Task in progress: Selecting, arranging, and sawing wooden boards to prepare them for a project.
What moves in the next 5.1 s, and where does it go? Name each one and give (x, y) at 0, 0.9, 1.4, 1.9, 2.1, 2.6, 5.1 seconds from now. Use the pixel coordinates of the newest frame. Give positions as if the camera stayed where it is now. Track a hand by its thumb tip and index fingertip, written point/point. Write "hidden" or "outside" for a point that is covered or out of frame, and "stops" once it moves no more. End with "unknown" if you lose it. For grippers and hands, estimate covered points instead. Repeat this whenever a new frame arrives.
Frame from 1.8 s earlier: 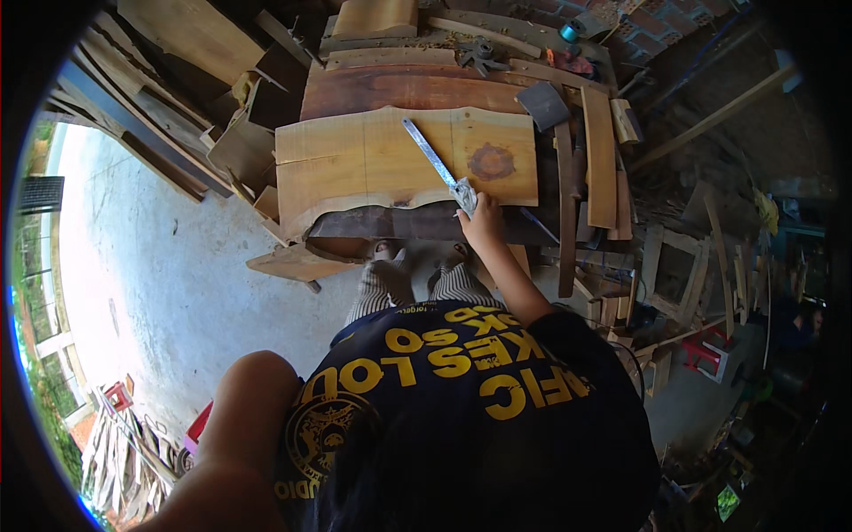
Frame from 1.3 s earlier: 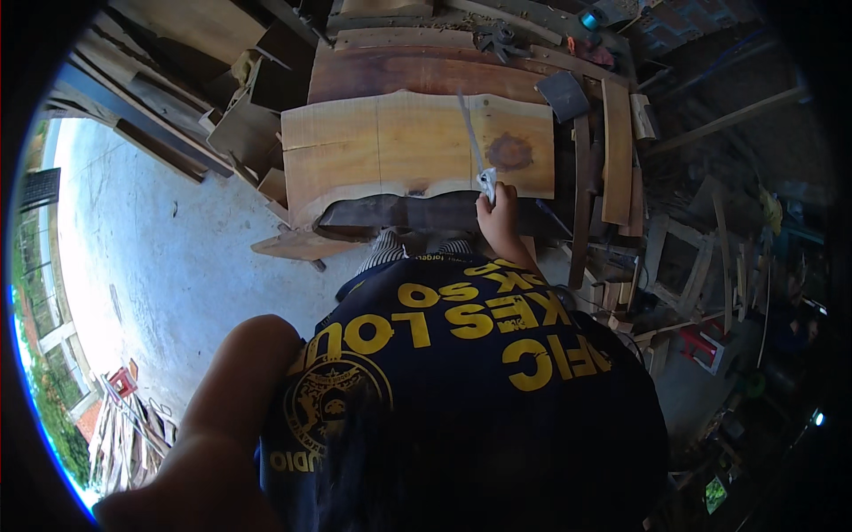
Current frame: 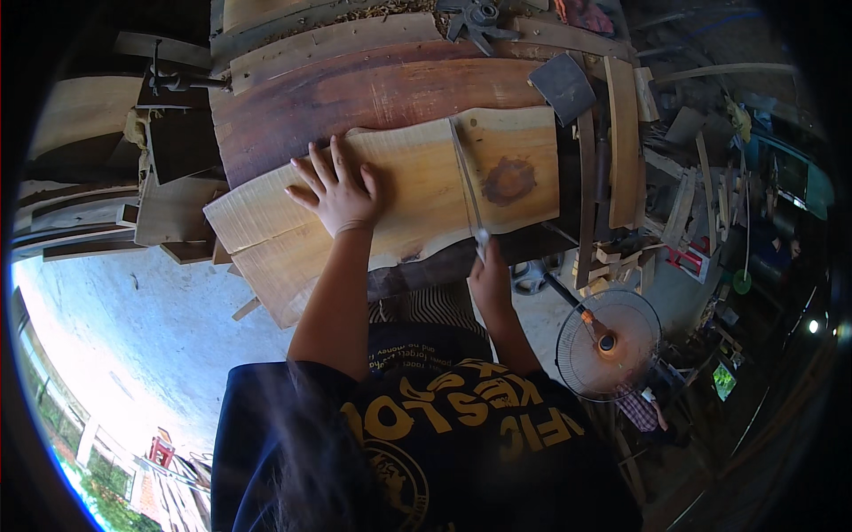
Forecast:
light live-edge wooden slab with dark knot: (389, 193) (402, 179) (412, 173) (414, 216) (439, 224) (473, 247) (427, 211)
hand saw with white wrapped handle: (470, 193) (543, 268) (545, 201) (639, 184) (658, 179) (662, 171) hidden
left hand: (363, 166)/(332, 138) (353, 156)/(320, 133) (392, 130)/(373, 112) (381, 176)/(357, 173) (398, 216)/(374, 205) (428, 273)/(413, 270) (448, 171)/(437, 143)
right hand: (477, 256)/(485, 230) (530, 281)/(536, 272) (535, 251)/(552, 239) (612, 205)/(635, 202) (621, 205)/(637, 202) (624, 209)/(650, 191) unknown

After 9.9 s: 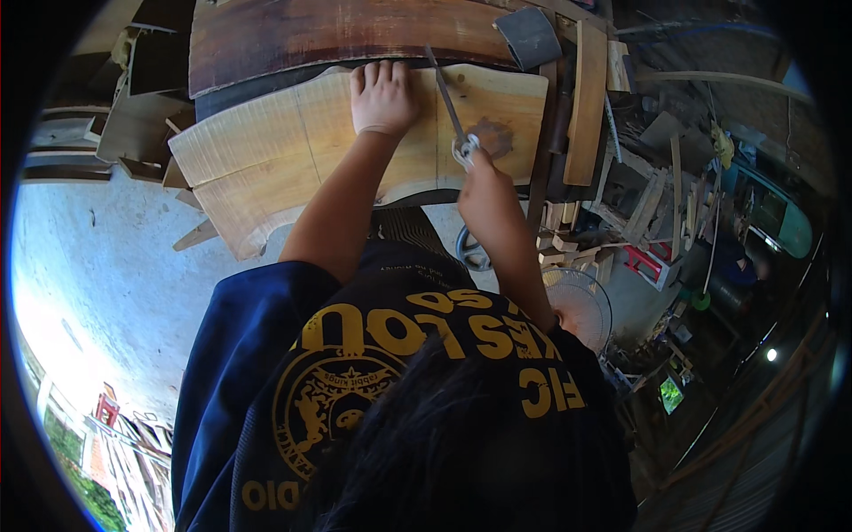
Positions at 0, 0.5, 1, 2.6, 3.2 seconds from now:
hand saw with white wrapped handle: (451, 113) (470, 137) (465, 114) (449, 102) (456, 109)
right hand: (477, 181)/(479, 172) (484, 192)/(484, 181) (493, 186)/(492, 180) (481, 166)/(483, 150) (479, 175)/(482, 163)

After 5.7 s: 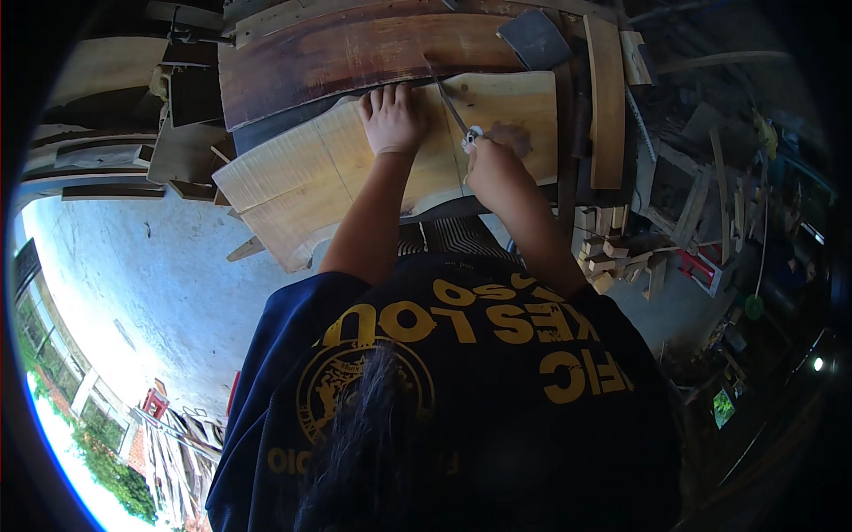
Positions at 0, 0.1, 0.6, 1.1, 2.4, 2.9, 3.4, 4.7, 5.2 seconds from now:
light live-edge wooden slab with dark knot: (386, 157) (386, 157) (387, 156) (406, 151) (392, 151) stops
hand saw with white wrapped handle: (453, 109) (464, 127) (485, 156) (536, 155) (471, 152) (475, 147) (468, 148) (456, 125) (474, 145)
left hand: (417, 93)/(408, 88) (415, 93)/(406, 87) (414, 95)/(404, 88) (431, 106)/(421, 80) (420, 106)/(409, 85) (421, 104)/(408, 80) (421, 101)/(410, 77) (418, 90)/(411, 89) (417, 88)/(408, 83)
right hand: (477, 156)/(480, 161) (483, 170)/(487, 174) (522, 218)/(522, 220) (553, 216)/(549, 213) (494, 217)/(497, 205) (502, 206)/(504, 205) (490, 215)/(495, 179) (478, 191)/(475, 156) (497, 198)/(493, 170)

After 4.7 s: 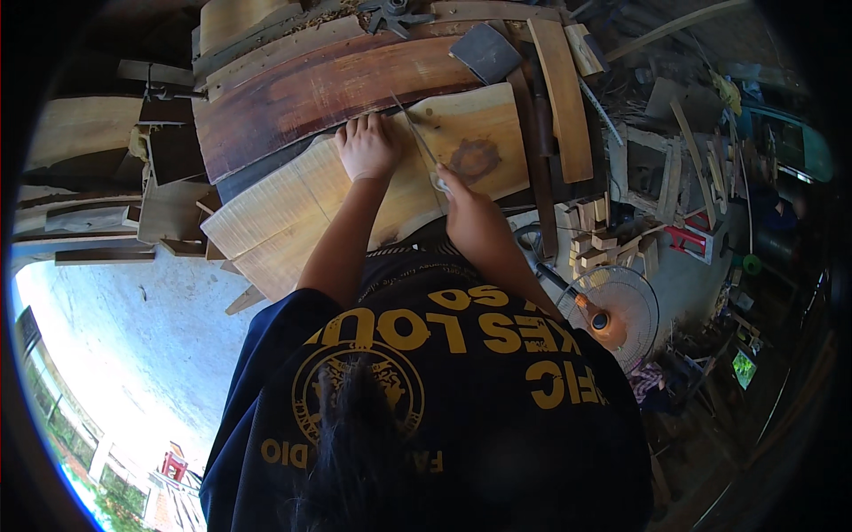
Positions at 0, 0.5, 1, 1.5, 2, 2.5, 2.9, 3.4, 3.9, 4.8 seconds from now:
hand saw with white wrapped handle: (425, 146) (443, 161) (434, 156) (430, 153) (473, 118) outside outside (296, 7) outside (251, 26)
right hand: (456, 205)/(447, 172) (474, 207)/(466, 182) (475, 215)/(463, 186) (464, 206)/(457, 180) (574, 189)/(548, 149) outside outside outside outside (236, 9)/outside

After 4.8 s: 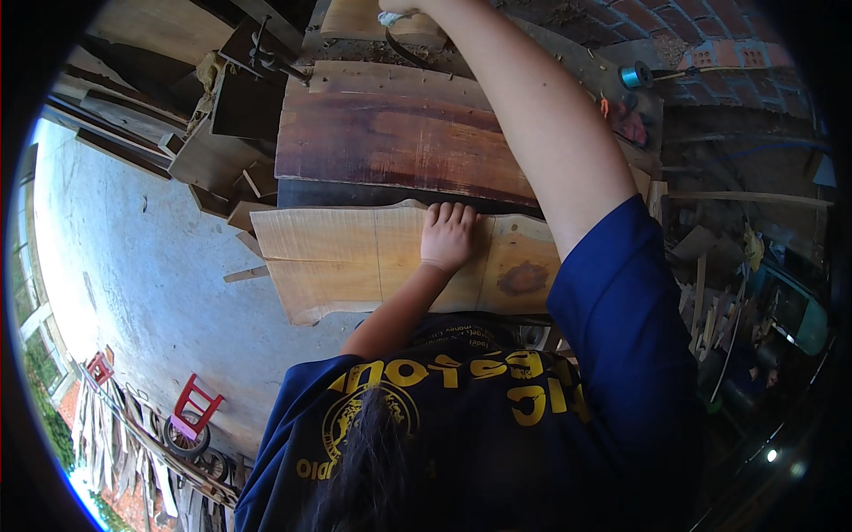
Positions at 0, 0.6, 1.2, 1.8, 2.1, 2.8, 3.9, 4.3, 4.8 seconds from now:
hand saw with white wrapped handle: (395, 43) (425, 8) (406, 49) (324, 22) (418, 13) (354, 10) (495, 50) (483, 45) (511, 193)
right hand: (392, 15)/(408, 9) outside (397, 11)/outside outside outside (381, 12)/(402, 11) (495, 19)/(503, 11) (491, 18)/(502, 12) (556, 249)/(562, 240)

